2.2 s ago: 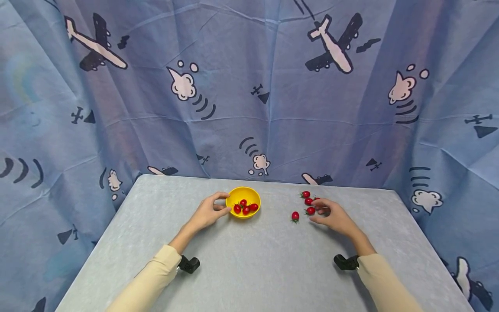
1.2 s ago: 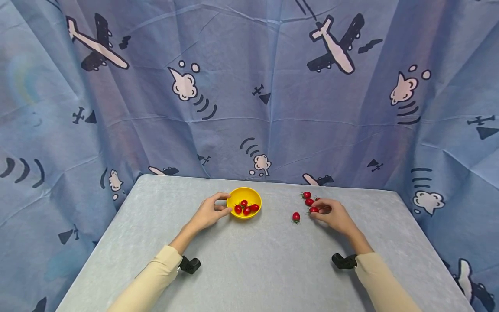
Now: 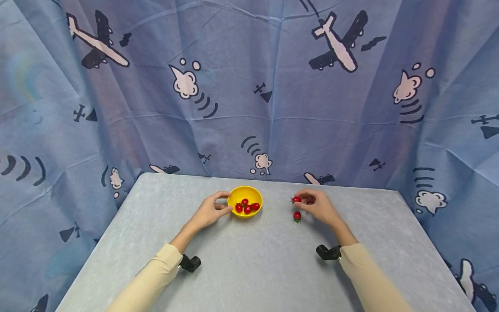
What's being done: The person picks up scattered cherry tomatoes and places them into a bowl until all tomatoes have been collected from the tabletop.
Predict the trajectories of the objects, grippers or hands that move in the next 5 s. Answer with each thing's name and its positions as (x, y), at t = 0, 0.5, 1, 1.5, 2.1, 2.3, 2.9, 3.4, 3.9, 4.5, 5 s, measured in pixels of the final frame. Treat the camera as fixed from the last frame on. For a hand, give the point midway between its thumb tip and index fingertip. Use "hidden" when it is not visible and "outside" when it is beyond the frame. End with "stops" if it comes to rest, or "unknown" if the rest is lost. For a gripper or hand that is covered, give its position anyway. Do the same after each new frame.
red cherry tomato: (296, 200) (287, 199) (274, 199) (264, 198) (257, 199) (251, 201) stops
right hand: (303, 201) (294, 200) (280, 199) (269, 199) (264, 198) (264, 198) (282, 200) (295, 204) (305, 208) (304, 215) (303, 215)

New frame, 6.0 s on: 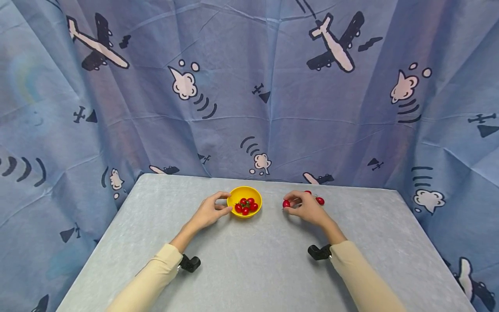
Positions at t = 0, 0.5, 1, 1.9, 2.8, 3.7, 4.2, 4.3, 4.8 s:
red cherry tomato: (286, 204) (276, 200) (269, 197) (258, 195) hidden hidden hidden hidden hidden
right hand: (293, 206) (283, 201) (275, 197) (264, 197) (285, 200) (318, 201) (332, 202) (332, 201) (327, 199)

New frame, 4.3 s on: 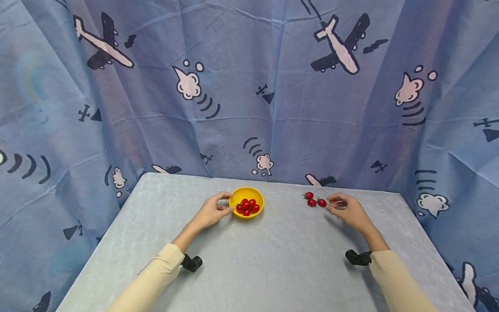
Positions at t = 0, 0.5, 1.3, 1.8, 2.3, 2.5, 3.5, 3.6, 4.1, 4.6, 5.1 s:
red cherry tomato: (322, 203) (322, 203) (322, 203) (323, 199) (313, 197) (306, 197) (271, 198) (269, 197) (261, 198) (254, 202) (254, 202)
right hand: (334, 203) (329, 200) (328, 204) (329, 200) (319, 199) (313, 198) (278, 199) (276, 199) (268, 199) (269, 199) (288, 199)

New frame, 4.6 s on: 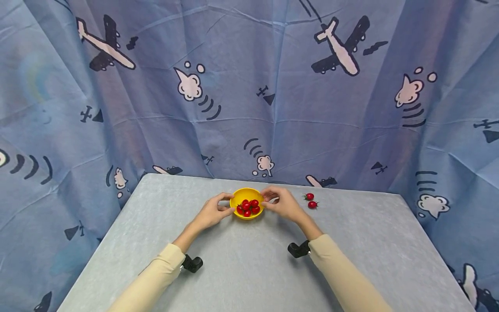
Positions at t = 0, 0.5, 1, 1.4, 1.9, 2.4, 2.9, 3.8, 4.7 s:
red cherry tomato: (313, 205) (313, 205) (313, 205) (313, 205) (313, 205) (313, 205) (309, 205) (301, 199) (281, 199)
right hand: (269, 200) (289, 200) (309, 197) (322, 199) (323, 202) (319, 205) (317, 205) (309, 200) (289, 202)

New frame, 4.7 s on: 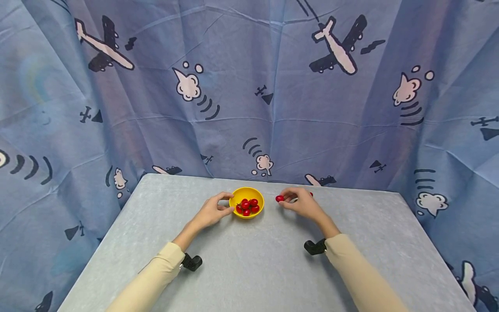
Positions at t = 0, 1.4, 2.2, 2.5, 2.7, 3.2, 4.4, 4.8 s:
red cherry tomato: (280, 198) (260, 199) hidden hidden hidden hidden hidden hidden
right hand: (288, 201) (267, 199) (292, 197) (304, 197) (310, 199) (319, 198) (313, 194) (314, 194)

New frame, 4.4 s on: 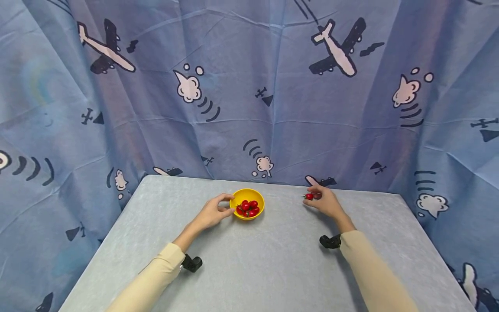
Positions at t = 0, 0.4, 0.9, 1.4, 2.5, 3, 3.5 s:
red cherry tomato: (309, 197) (309, 196) (310, 197) (304, 195) (269, 196) (261, 196) (256, 200)
right hand: (313, 195) (315, 196) (315, 196) (308, 196) (273, 197) (266, 196) (268, 194)

